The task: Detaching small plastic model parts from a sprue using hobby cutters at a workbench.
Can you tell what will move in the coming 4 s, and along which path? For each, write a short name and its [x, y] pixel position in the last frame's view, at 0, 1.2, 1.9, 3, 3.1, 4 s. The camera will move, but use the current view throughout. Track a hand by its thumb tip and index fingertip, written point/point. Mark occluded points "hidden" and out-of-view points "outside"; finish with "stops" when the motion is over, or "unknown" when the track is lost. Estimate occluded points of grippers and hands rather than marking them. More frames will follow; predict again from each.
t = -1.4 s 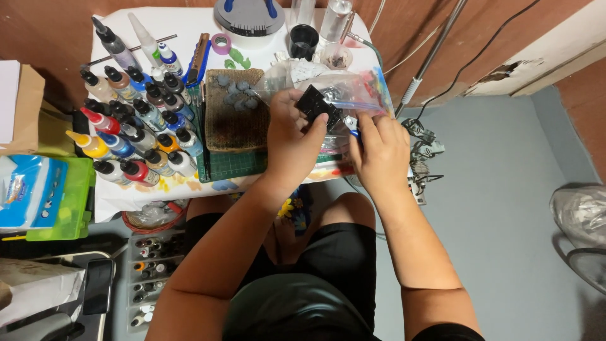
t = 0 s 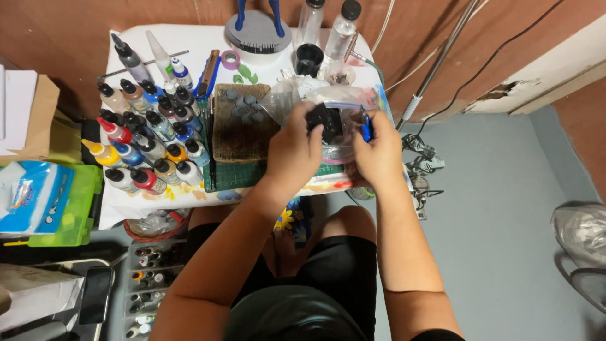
blue-handled hobby cutters: [365, 129] [383, 155] [356, 153] [355, 156] [355, 157] [347, 150]
left hand: [321, 126]/[310, 103] [323, 137]/[317, 108] [322, 134]/[308, 108] [318, 137]/[309, 119] stops
right hand: [356, 130]/[358, 119] [373, 168]/[380, 133] [349, 156]/[355, 138] [347, 158]/[356, 141] [346, 158]/[360, 138] [342, 152]/[353, 134]

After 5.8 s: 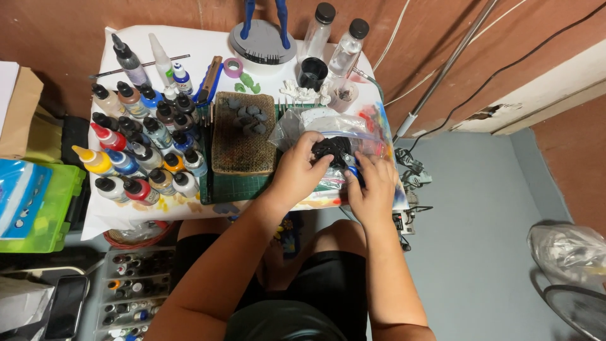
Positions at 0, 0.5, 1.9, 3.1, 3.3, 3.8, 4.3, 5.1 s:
left hand: [329, 157]/[320, 140] [329, 155]/[322, 137] [327, 155]/[323, 125] [327, 155]/[322, 125] [326, 154]/[323, 124] [326, 155]/[323, 128] [327, 153]/[327, 127] [327, 154]/[328, 128]

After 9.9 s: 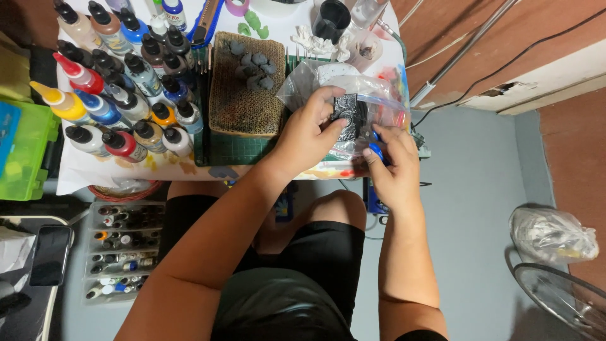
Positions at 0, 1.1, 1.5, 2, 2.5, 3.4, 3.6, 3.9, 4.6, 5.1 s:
black plastic sprue with model parts: [345, 111] [347, 112] [346, 114] [344, 110] [345, 110] [339, 112] [340, 113] [346, 117] [328, 103] [338, 114]
left hand: [340, 124]/[342, 95] [339, 123]/[346, 96] [341, 124]/[346, 96] [341, 123]/[340, 94] [341, 123]/[340, 96] [338, 120]/[336, 92] [335, 120]/[335, 91] [342, 127]/[340, 100] [322, 118]/[320, 90] [338, 127]/[337, 101]
right hand: [365, 147]/[375, 126] [363, 148]/[370, 128] [362, 150]/[369, 130] [368, 146]/[377, 125] [361, 151]/[367, 132] [358, 152]/[361, 136] [359, 152]/[361, 138] [368, 147]/[370, 132] [363, 144]/[378, 127] [366, 150]/[375, 129]

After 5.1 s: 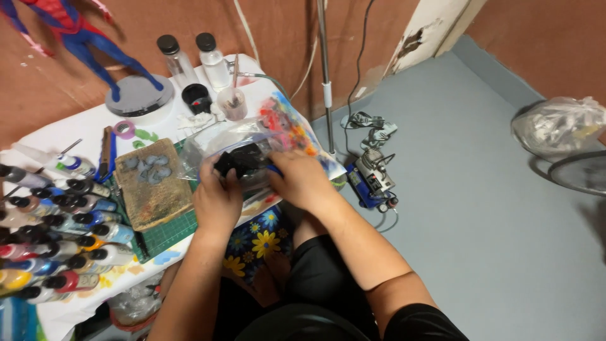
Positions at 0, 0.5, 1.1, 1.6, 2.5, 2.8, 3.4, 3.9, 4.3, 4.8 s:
blue-handled hobby cutters: [272, 169] [284, 168] [274, 169] [269, 172] [268, 171] [268, 173] [268, 173] [268, 172] [262, 172] [273, 169]
left hand: [235, 172]/[216, 156] [231, 168]/[217, 151] [241, 165]/[223, 154] [235, 161]/[223, 158] [236, 161]/[235, 151] stops
right hand: [270, 175]/[268, 155] [280, 174]/[278, 161] [274, 176]/[269, 160] [270, 178]/[265, 164] [270, 175]/[261, 168] [270, 177]/[262, 168] [270, 176]/[262, 169] [269, 177]/[262, 167] [260, 175]/[258, 162] [275, 172]/[266, 173]

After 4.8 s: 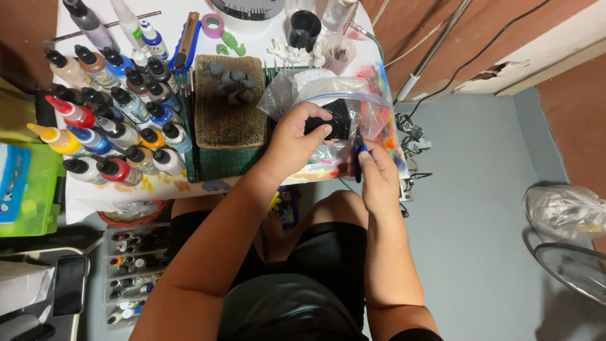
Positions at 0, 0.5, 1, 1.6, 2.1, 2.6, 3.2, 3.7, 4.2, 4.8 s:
black plastic sprue with model parts: [323, 126] [324, 126] [322, 125] [320, 123] [320, 124] [324, 125] [329, 126] [330, 127] [338, 121] [343, 128]
blue-handled hobby cutters: [360, 149] [357, 148] [358, 147] [354, 151] [366, 144] [371, 139] [366, 143] [368, 140] [364, 137] [362, 138]
left hand: [326, 125]/[329, 115] [323, 124]/[326, 114] [323, 123]/[325, 113] [326, 122]/[328, 112] [325, 123]/[327, 111] [327, 126]/[326, 109] [328, 126]/[327, 119] [328, 127]/[329, 119] [343, 127]/[339, 111] [347, 135]/[339, 120]
right hand: [362, 153]/[349, 149] [357, 152]/[353, 136] [359, 151]/[352, 141] [354, 157]/[350, 144] [368, 149]/[357, 142] [368, 143]/[365, 129] [361, 145]/[375, 126] [363, 142]/[372, 124] [361, 143]/[362, 127] [358, 144]/[356, 130]

